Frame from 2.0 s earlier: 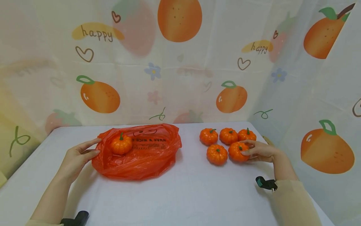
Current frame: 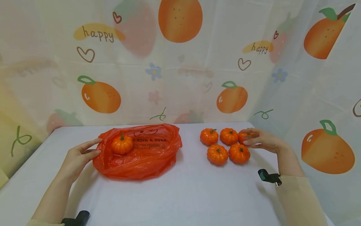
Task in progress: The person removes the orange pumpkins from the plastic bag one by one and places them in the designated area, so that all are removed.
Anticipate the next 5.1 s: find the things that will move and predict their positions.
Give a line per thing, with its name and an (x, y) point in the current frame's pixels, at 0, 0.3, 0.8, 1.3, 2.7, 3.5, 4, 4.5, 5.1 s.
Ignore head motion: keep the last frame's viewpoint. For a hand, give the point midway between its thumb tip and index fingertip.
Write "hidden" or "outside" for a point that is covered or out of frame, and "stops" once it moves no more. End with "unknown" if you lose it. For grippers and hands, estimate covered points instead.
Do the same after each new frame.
right hand: (236, 137) (230, 134) (214, 127) (193, 117) (123, 121) unknown

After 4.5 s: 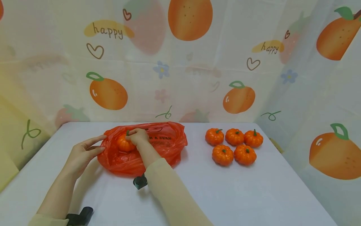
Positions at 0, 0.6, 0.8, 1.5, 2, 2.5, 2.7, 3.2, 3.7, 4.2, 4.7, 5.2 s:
small orange pumpkin: (127, 142) (127, 141) (128, 140) (133, 136) (139, 129) (146, 122) (148, 120) (154, 119) (160, 118) (167, 117) (181, 117) (192, 118)
right hand: (123, 136) (124, 133) (125, 132) (129, 126) (135, 119) (142, 113) (144, 111) (150, 109) (155, 109) (162, 108) (177, 108) (189, 109)

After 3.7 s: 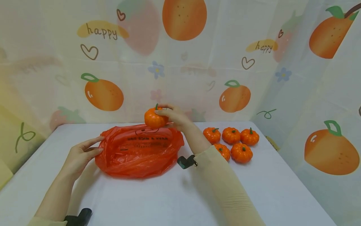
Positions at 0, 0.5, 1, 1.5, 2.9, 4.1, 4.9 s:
small orange pumpkin: (156, 118) (163, 117) (176, 117) (188, 118) (222, 124) (253, 137) (263, 148)
right hand: (151, 109) (158, 108) (173, 107) (185, 109) (218, 115) (251, 129) (259, 140)

